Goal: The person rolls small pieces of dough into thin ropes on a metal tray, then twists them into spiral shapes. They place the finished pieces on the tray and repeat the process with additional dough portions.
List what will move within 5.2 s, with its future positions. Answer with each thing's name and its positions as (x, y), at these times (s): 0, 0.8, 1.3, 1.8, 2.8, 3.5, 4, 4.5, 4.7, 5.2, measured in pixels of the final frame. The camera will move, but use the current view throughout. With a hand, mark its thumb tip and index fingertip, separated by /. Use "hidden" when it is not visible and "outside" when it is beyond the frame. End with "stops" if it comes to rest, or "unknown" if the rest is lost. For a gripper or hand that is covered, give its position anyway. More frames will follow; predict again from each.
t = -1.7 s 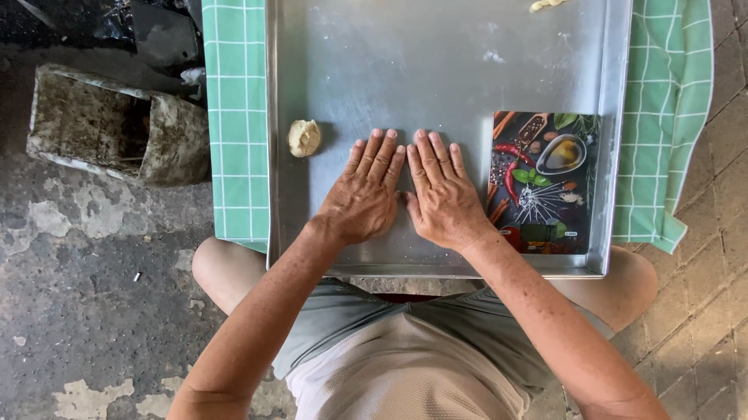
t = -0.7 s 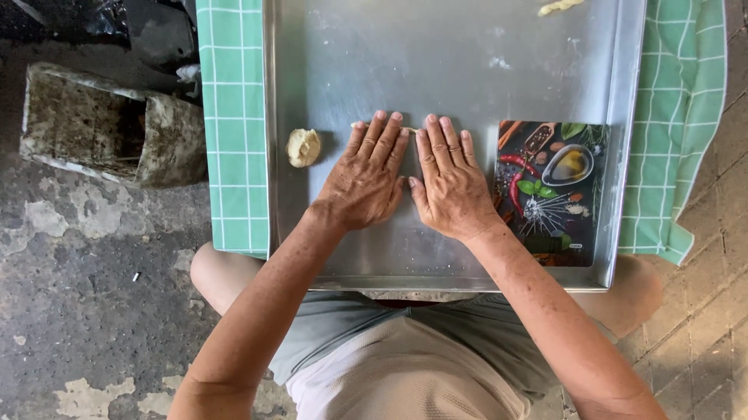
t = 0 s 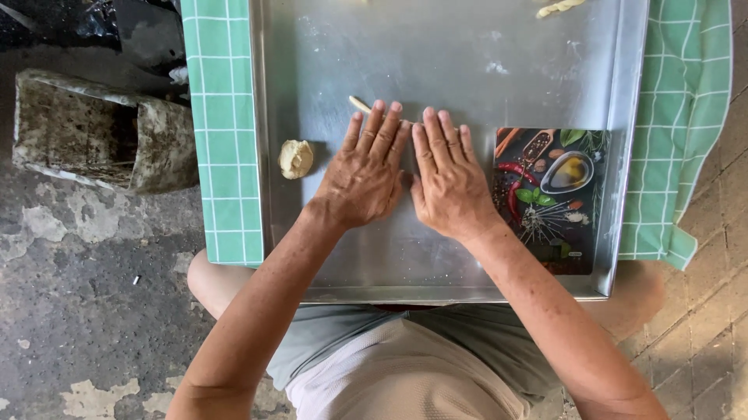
thin dough rope: (408, 124) (413, 106) (410, 89) (407, 91) (410, 170) (412, 155) (416, 153) (432, 146) (471, 140) (521, 213)
left hand: (397, 175)/(406, 122) (400, 135)/(403, 80) (401, 119)/(407, 73) (354, 87)/(357, 92) (397, 211)/(406, 164) (389, 187)/(376, 137) (376, 172)/(370, 132) (423, 142)/(423, 142) (464, 141)/(453, 144) (532, 222)/(537, 221)
right hand: (413, 177)/(416, 125) (419, 141)/(430, 85) (407, 128)/(418, 74) (456, 106)/(446, 103) (418, 208)/(415, 163) (421, 189)/(449, 140) (440, 182)/(471, 138) (678, 395)/(610, 328) outside (513, 225)/(494, 181)

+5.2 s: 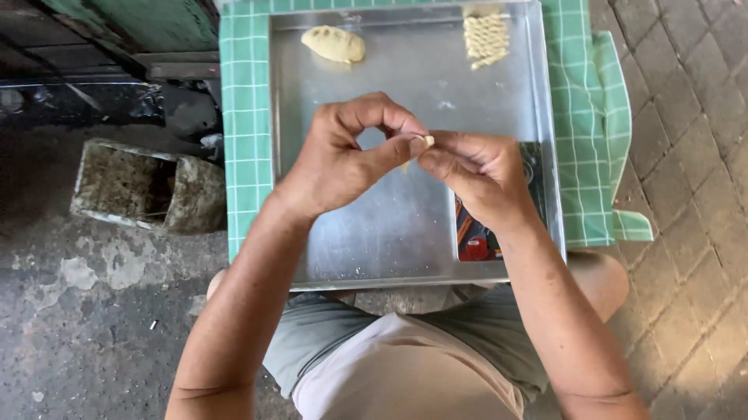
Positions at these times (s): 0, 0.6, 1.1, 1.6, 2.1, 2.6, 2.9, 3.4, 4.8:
thin dough rope: (423, 145) (418, 144) (417, 161) (427, 206) hidden hidden hidden hidden (411, 204)
left hand: (422, 140)/(423, 138) (415, 138)/(422, 133) (407, 146)/(415, 137) (411, 210)/(422, 220) (412, 218)/(405, 219) (413, 203)/(410, 203) (402, 211)/(414, 216) (412, 220)/(407, 225) (394, 202)/(410, 204)
right hand: (424, 158)/(415, 139) (411, 154)/(408, 144) (410, 165)/(412, 153) (423, 225)/(426, 220) (412, 230)/(411, 222) (401, 206)/(406, 199) (405, 213)/(408, 209) (404, 230)/(416, 223) (410, 204)/(408, 196)

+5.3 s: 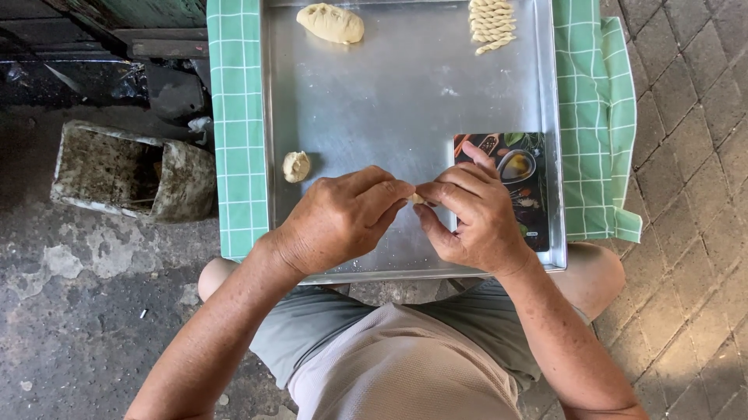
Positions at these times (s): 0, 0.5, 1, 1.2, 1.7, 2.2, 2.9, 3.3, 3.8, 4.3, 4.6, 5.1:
thin dough rope: (417, 198) (421, 200) (420, 199) (421, 200) (417, 201) (413, 200) (416, 198) (418, 204) (410, 219) stops
left hand: (399, 196)/(409, 192) (406, 201)/(417, 199) (399, 200)/(413, 196) (398, 199)/(412, 198) (396, 203)/(414, 202) (389, 200)/(399, 195) (391, 198)/(399, 195) (383, 201)/(390, 200) (383, 211)/(390, 209) stops
right hand: (415, 201)/(413, 192) (418, 200)/(416, 192) (421, 203)/(419, 195) (422, 203)/(417, 195) (422, 202)/(420, 195) (423, 204)/(415, 194) (421, 201)/(420, 190) (427, 212)/(424, 196) (434, 225)/(421, 219) (429, 222)/(419, 212) (427, 222)/(435, 187) (430, 221)/(426, 214)

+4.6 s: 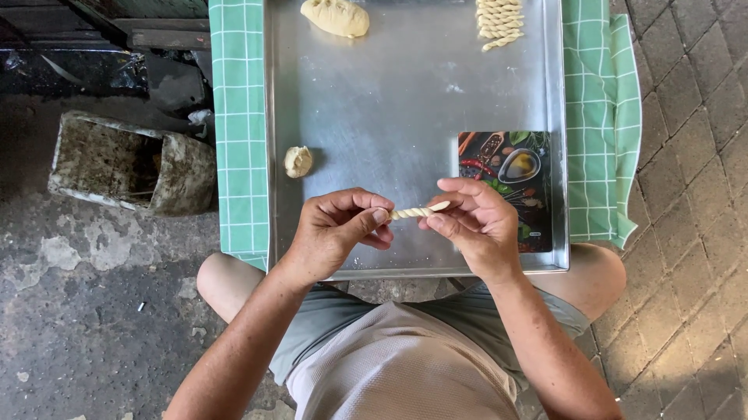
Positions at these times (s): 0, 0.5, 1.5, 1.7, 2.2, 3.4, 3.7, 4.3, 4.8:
thin dough rope: (415, 212) (410, 215) (414, 212) (414, 210) (410, 213) (441, 181) (475, 142) (516, 49) (510, 40)
left hand: (384, 214)/(391, 210) (382, 212)/(389, 209) (383, 214)/(390, 211) (384, 214)/(391, 211) (382, 215)/(389, 211) (426, 181)/(432, 177) (440, 149)/(445, 142) (490, 60)/(493, 55) (481, 44)/(480, 49)
right hand: (431, 223)/(439, 187) (434, 223)/(430, 215) (438, 217)/(439, 206) (443, 211)/(439, 203) (442, 215)/(439, 211) (436, 203)/(431, 181) (482, 161)/(483, 144) (534, 50)/(537, 46) (520, 47)/(526, 45)

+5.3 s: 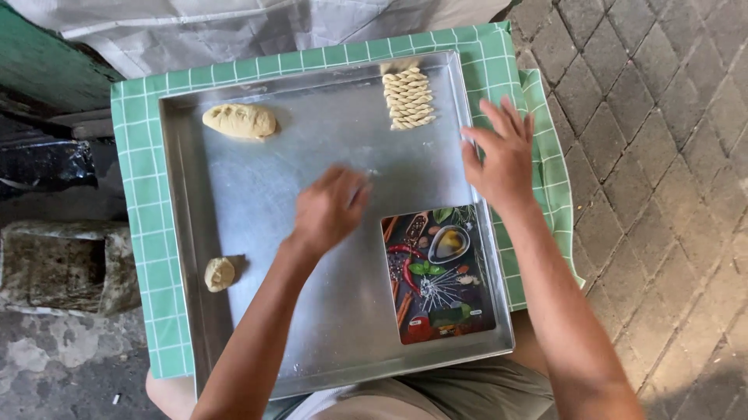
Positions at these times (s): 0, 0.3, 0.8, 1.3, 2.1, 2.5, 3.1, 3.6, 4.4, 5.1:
round lump of dough: (219, 274) (219, 274) (219, 274) (220, 274) (222, 275) (222, 275) (220, 275) (218, 280) (212, 288) (212, 288)
small pinch of dough: hidden hidden hidden hidden (302, 376) (412, 311) (419, 301) (419, 301) (410, 315) (361, 363)
left hand: (366, 190)/(362, 184) (250, 284)/(249, 281) (197, 309)/(187, 300) (221, 298)/(206, 275) (208, 285)/(217, 271) (205, 283)/(217, 269) (208, 288)/(211, 265) (210, 296)/(205, 266) (305, 344)/(313, 333) (354, 367)/(355, 367)
right hand: (464, 143)/(462, 135) (378, 266)/(371, 260) (249, 292)/(235, 287) (236, 276)/(224, 280) (302, 374)/(295, 373) (418, 311)/(420, 294) (456, 290)/(453, 282) (450, 293)/(448, 285) (409, 309)/(411, 309) (360, 362)/(362, 349)

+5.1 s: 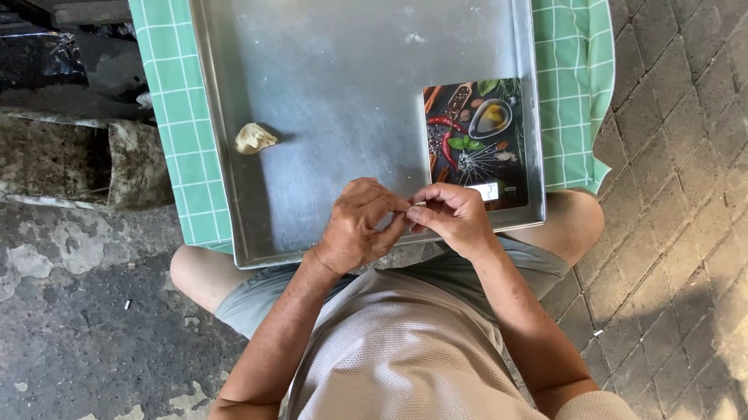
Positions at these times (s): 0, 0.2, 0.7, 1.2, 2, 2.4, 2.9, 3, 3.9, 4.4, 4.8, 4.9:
small pinch of dough: (415, 208) (411, 215) (476, 165) (484, 160) (483, 159) (462, 176) (416, 210) (414, 211) (481, 170) stops
left hand: (408, 212)/(410, 210) (389, 200)/(394, 196) (273, 154)/(275, 156) (255, 142)/(257, 135) (247, 139)/(253, 127) (328, 185)/(343, 176) (410, 212)/(412, 205) (409, 213)/(411, 207) (251, 145)/(247, 130) (245, 144)/(257, 141) (242, 139)/(240, 113) (244, 140)/(244, 121)
right hand: (409, 213)/(411, 203) (408, 223)/(410, 216) (481, 165)/(477, 156) (513, 144)/(515, 142) (489, 168)/(491, 148) (460, 181)/(465, 173) (417, 212)/(415, 208) (416, 214)/(415, 212) (491, 162)/(491, 152) (503, 155)/(502, 150) stops

